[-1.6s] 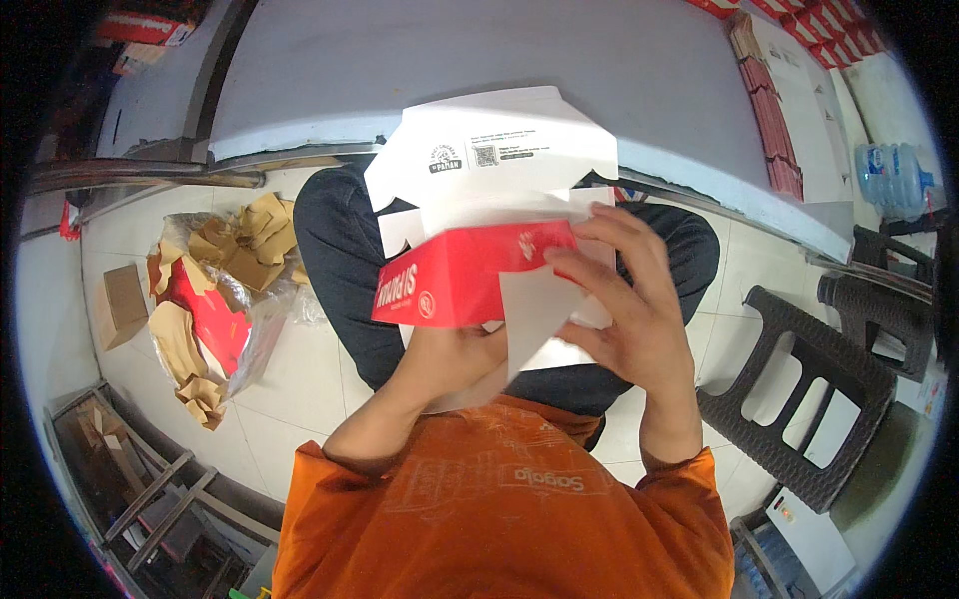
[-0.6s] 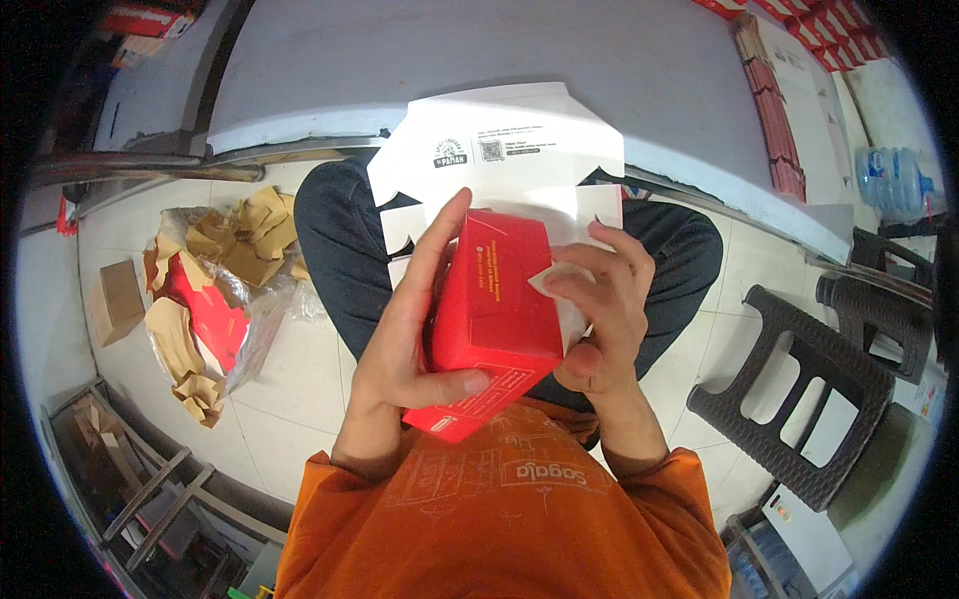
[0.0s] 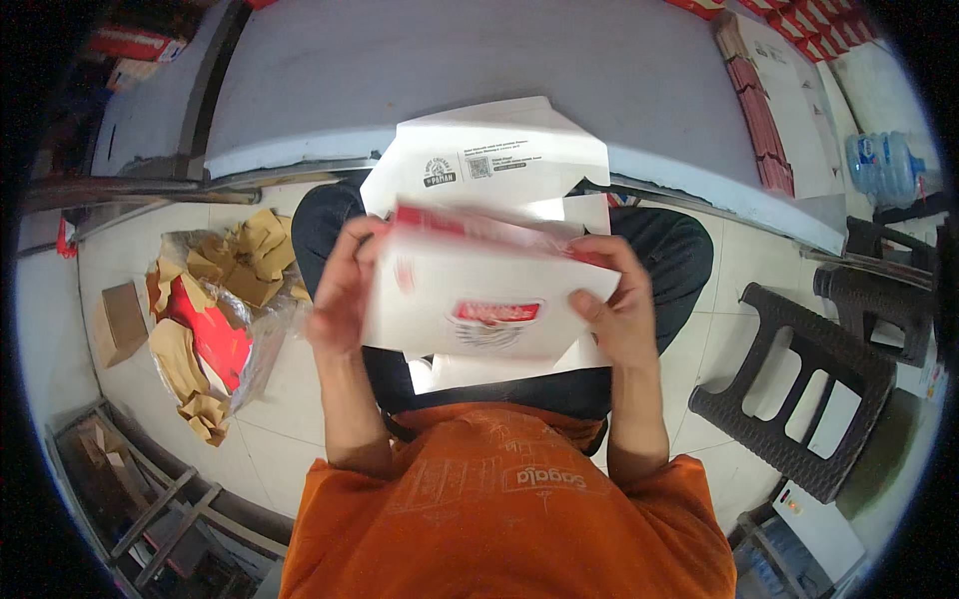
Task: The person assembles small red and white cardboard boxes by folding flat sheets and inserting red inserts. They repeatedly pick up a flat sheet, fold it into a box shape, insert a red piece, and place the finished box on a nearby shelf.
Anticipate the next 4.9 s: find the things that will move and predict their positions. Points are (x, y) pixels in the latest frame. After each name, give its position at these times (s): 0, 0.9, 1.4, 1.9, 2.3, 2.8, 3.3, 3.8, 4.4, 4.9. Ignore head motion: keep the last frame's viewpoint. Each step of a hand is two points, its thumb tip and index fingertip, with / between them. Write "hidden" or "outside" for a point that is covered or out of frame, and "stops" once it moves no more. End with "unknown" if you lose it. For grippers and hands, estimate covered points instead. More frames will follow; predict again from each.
red and white cardboard box: (487, 288) (764, 9) hidden hidden hidden hidden hidden hidden hidden hidden
red and white cardboard box: (487, 172) (487, 172) (496, 245) (493, 209) (522, 194) (491, 314) (512, 298) (483, 296) (497, 308) (504, 330)
left hand: (335, 314)/(386, 211) (499, 186)/(475, 156) (569, 297)/(557, 270) (557, 280)/(548, 246) (588, 348)/(605, 281) (462, 354)/(427, 364) (466, 358)/(425, 367) (450, 412)/(460, 378) (497, 392)/(509, 381) (433, 278)/(467, 258)
right hand: (554, 311)/(563, 254) (820, 88)/(812, 72) unknown

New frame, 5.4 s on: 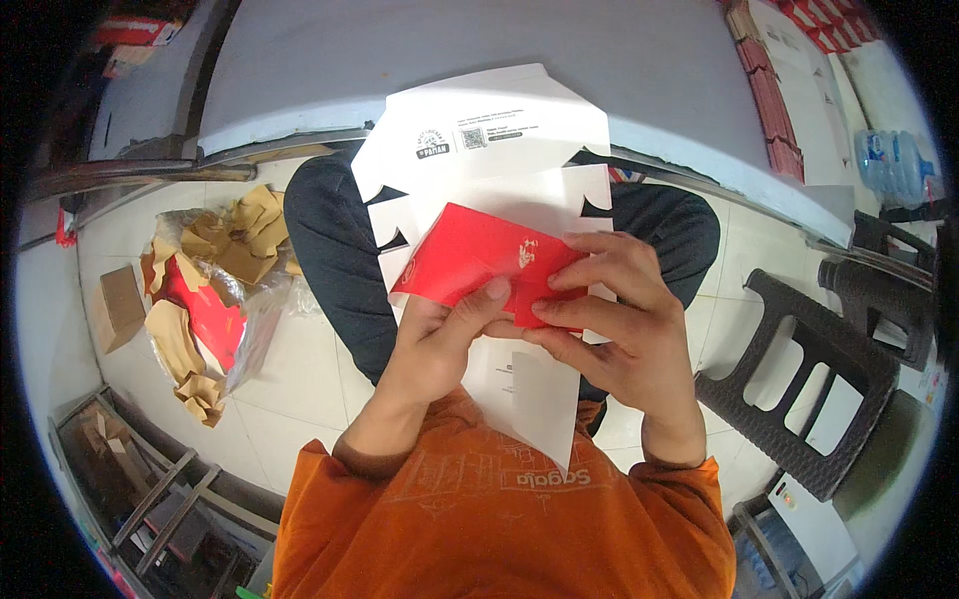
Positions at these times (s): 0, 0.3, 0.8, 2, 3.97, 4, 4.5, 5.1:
red and white cardboard box: (502, 299) (519, 280) (504, 287) (534, 272) hidden hidden hidden hidden
red and white cardboard box: (487, 172) (487, 172) (487, 172) (487, 172) (504, 220) (505, 225) (506, 216) (547, 252)
left hand: (504, 292)/(520, 257) (540, 263)/(541, 236) (431, 358)/(465, 273) (432, 294)/(436, 189) (527, 249)/(566, 245) (540, 262)/(573, 257) (551, 292)/(554, 261) (522, 370)/(528, 355)
right hand: (543, 345)/(554, 316) (587, 293)/(598, 271) (582, 325)/(588, 225) (586, 288)/(597, 243) (551, 422)/(594, 358) (554, 414)/(600, 350) (581, 363)/(594, 344) (643, 281)/(653, 236)

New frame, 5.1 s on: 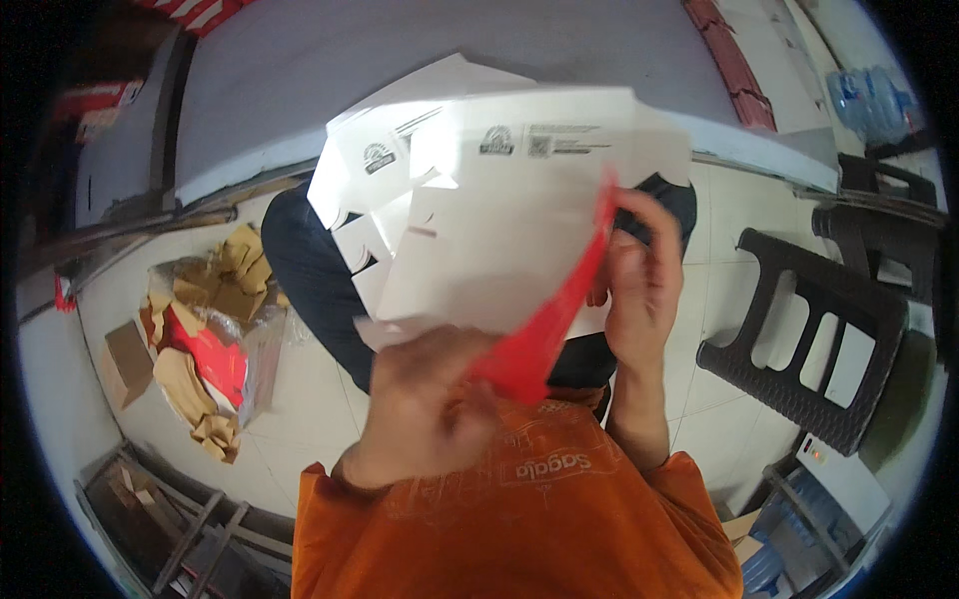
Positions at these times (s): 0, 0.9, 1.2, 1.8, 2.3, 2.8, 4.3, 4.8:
red and white cardboard box: (502, 247) (449, 270) (468, 242) (452, 269) (474, 259) (461, 274) (471, 289) (450, 286)
left hand: (496, 369)/(500, 353) (428, 357)/(425, 362) (415, 391)/(398, 367) (468, 359)/(477, 345) (483, 376)/(488, 360) (472, 344)/(479, 333) (481, 270)/(476, 238) (396, 400)/(419, 300)
right hand: (612, 260)/(616, 213) (484, 326)/(486, 263) (555, 304)/(563, 208) (490, 383)/(482, 327) (531, 384)/(507, 355) (560, 369)/(560, 337) (519, 282)/(539, 247) (515, 310)/(505, 209)

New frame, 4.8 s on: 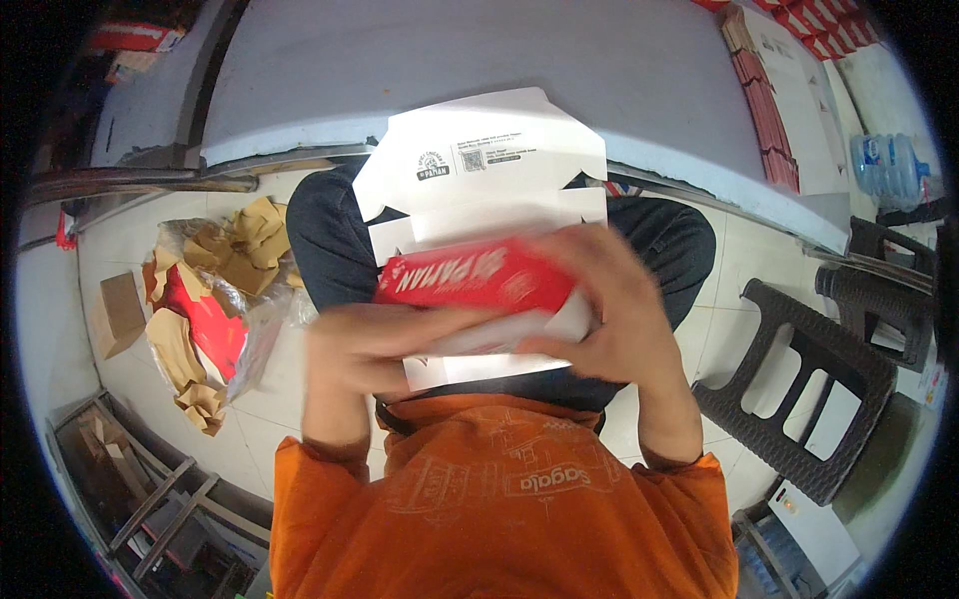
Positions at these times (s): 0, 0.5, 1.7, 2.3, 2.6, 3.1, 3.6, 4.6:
red and white cardboard box: (482, 297) (494, 363) (533, 275) (524, 283) (508, 196) hidden hidden hidden
red and white cardboard box: (482, 195) (482, 195) (482, 195) (482, 195) (482, 195) (482, 195) (482, 195) (482, 234)
left hand: (409, 401)/(444, 306) (438, 349)/(495, 231) (452, 348)/(439, 224) (448, 251)/(429, 208) (481, 253)/(423, 168) (265, 218)/(284, 175) (361, 242)/(356, 238) (585, 275)/(549, 232)
right hand: (542, 329)/(548, 231) (555, 268)/(551, 223) (569, 302)/(587, 263) (576, 310)/(598, 252) (569, 252)/(590, 221) unknown

